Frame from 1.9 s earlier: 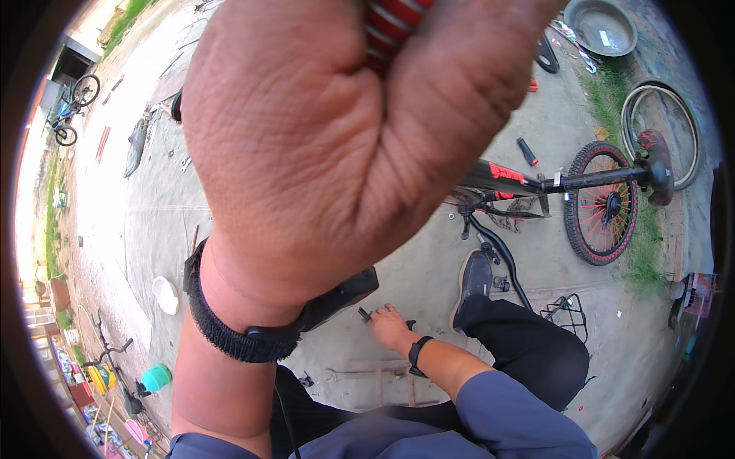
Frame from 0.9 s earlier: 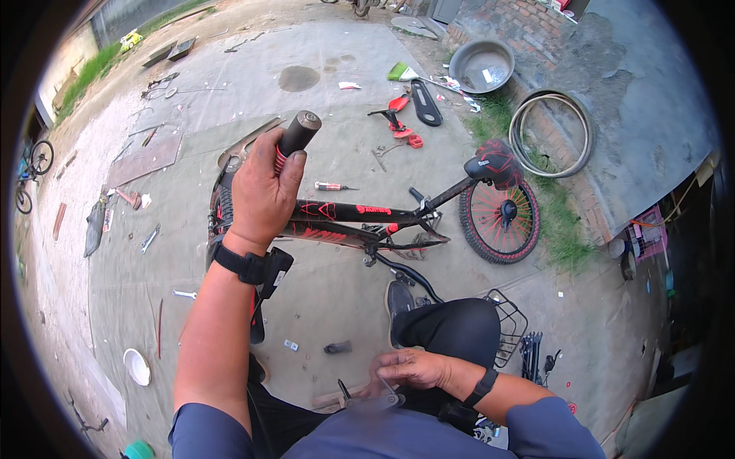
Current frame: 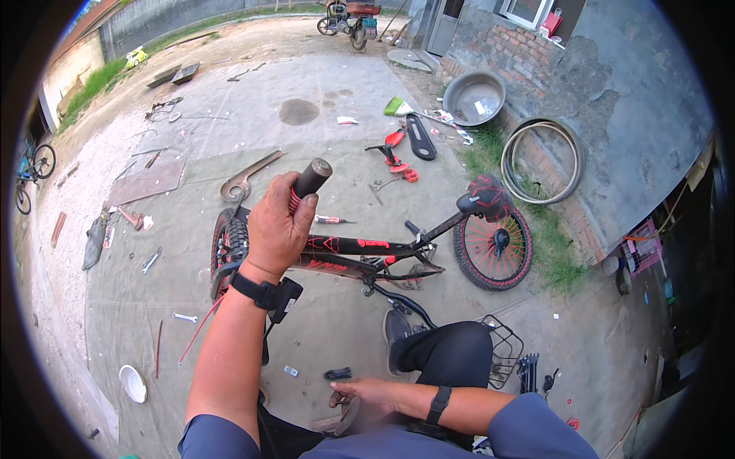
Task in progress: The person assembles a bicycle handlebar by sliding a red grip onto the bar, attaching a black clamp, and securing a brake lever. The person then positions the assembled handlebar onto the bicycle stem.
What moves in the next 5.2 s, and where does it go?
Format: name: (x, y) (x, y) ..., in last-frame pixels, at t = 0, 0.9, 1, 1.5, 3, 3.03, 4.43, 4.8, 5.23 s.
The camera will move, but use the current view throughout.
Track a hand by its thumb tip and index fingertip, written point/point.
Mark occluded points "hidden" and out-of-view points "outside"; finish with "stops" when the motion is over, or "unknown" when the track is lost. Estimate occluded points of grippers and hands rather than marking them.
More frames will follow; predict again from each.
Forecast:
black folding hex key multi-tool: (348, 413) (381, 383) (385, 382) (400, 369) (401, 196) (399, 195) (358, 136) (362, 143) (376, 166)
right hand: (329, 382)/(329, 401) (364, 372)/(361, 362) (365, 369)/(365, 357) (375, 360)/(377, 348) (410, 183)/(401, 155) (409, 179)/(400, 152) (383, 151)/(333, 116) (380, 155)/(338, 113) (364, 156)/(354, 124)

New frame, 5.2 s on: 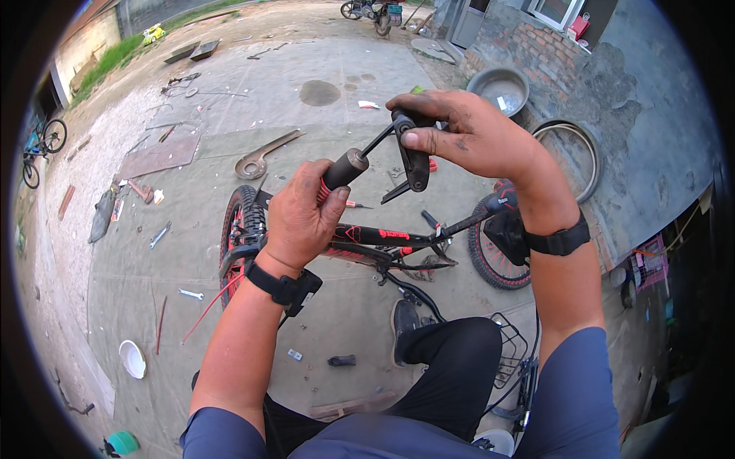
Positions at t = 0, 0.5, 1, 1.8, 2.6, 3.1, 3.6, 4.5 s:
black folding hex key multi-tool: (412, 153) (423, 156) (407, 132) (396, 122) (410, 173) (393, 181) (375, 179) (370, 171)
right hand: (402, 141)/(391, 107) (411, 134)/(410, 105) (408, 150)/(393, 95) (418, 132)/(367, 98) (394, 139)/(404, 136) (390, 119)/(395, 133) (385, 130)/(386, 112) (379, 206)/(372, 112)

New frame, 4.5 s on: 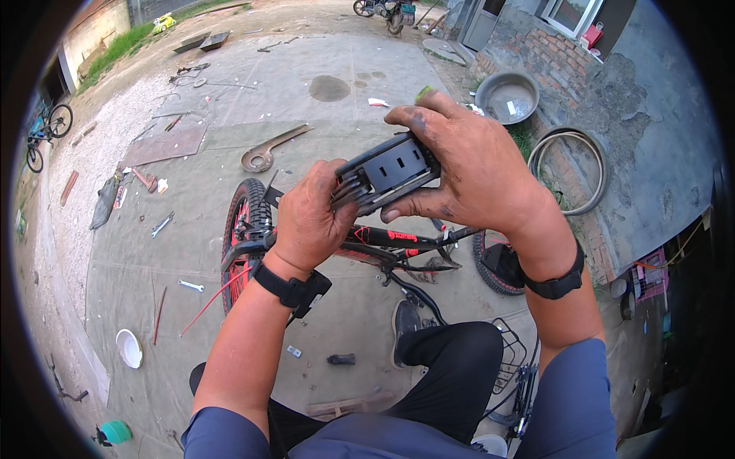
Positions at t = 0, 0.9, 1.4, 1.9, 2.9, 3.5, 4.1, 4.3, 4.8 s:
black folding hex key multi-tool: (388, 172) (360, 128) (358, 129) (363, 88) (409, 224) (403, 208) (386, 208) (418, 202) (417, 200)
right hand: (395, 208)/(393, 111) (368, 150)/(383, 97) (357, 132)/(347, 104) (356, 94)/(351, 63) (441, 199)/(406, 184) (419, 190)/(409, 179) (409, 192)/(400, 178) (439, 186)/(419, 171) (445, 188)/(424, 173)

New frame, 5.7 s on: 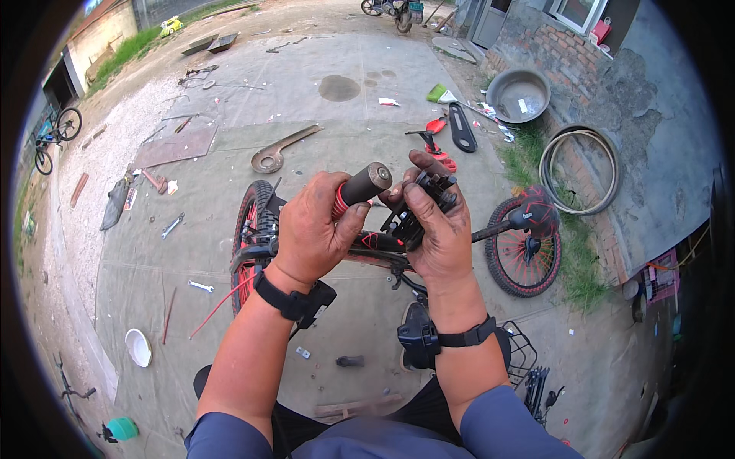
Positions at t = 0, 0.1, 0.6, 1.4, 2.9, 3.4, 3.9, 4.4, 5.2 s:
black folding hex key multi-tool: (416, 211) (414, 204) (402, 194) (397, 199) (431, 191) (393, 203) (393, 261) (438, 228) (441, 178)
right hand: (413, 184)/(410, 158) (396, 195)/(395, 161) (379, 196)/(374, 162) (384, 191)/(376, 164) (443, 170)/(426, 152) (408, 185)/(401, 162) (407, 227)/(384, 231) (452, 195)/(425, 191) (429, 182)/(423, 160)

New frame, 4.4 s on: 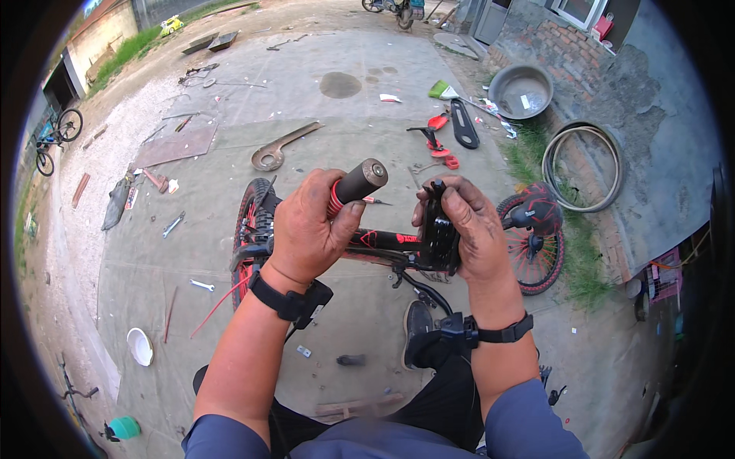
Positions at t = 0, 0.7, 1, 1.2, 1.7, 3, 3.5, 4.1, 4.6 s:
black folding hex key multi-tool: (438, 227) (440, 175) (453, 169) (445, 160) (371, 120) (324, 201) (316, 144) (372, 120) (307, 189)
bicycle handlebar with red and black grip: (354, 185) (357, 187) (358, 186) (358, 188) (359, 189) (346, 209) (363, 189) (363, 193) (360, 196)
right hand: (451, 193)/(424, 189) (427, 179)/(421, 156) (434, 145)/(425, 134) (423, 108)/(408, 115) (342, 125)/(351, 110) (356, 185)/(320, 159) (327, 118)/(334, 107) (329, 37)/(335, 65) (351, 160)/(314, 149)

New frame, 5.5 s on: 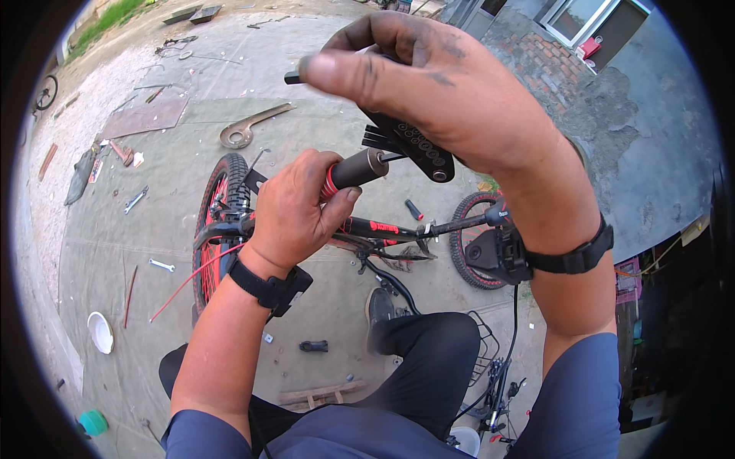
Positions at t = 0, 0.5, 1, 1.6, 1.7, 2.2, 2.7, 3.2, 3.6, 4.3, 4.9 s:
black folding hex key multi-tool: (408, 135) (417, 106) (414, 108) (410, 88) (412, 88) (411, 90) (411, 101) (409, 104) (420, 114) (433, 122) (435, 138)
bicycle handlebar with red and black grip: (350, 172) (350, 174) (353, 170) (352, 159) stops
left hand: (354, 191)/(338, 164) (354, 194)/(340, 167) (354, 191)/(340, 160) (354, 180)/(337, 151) stops
right hand: (320, 81)/(347, 72) (353, 24)/(356, 38) (375, 59)/(355, 48) (397, 45)/(372, 46) (403, 47)/(375, 48) (385, 127)/(385, 65) (385, 93)/(406, 82) (398, 103)/(399, 86) (398, 97)/(418, 103) (413, 146)/(423, 108) (404, 135)/(443, 143)

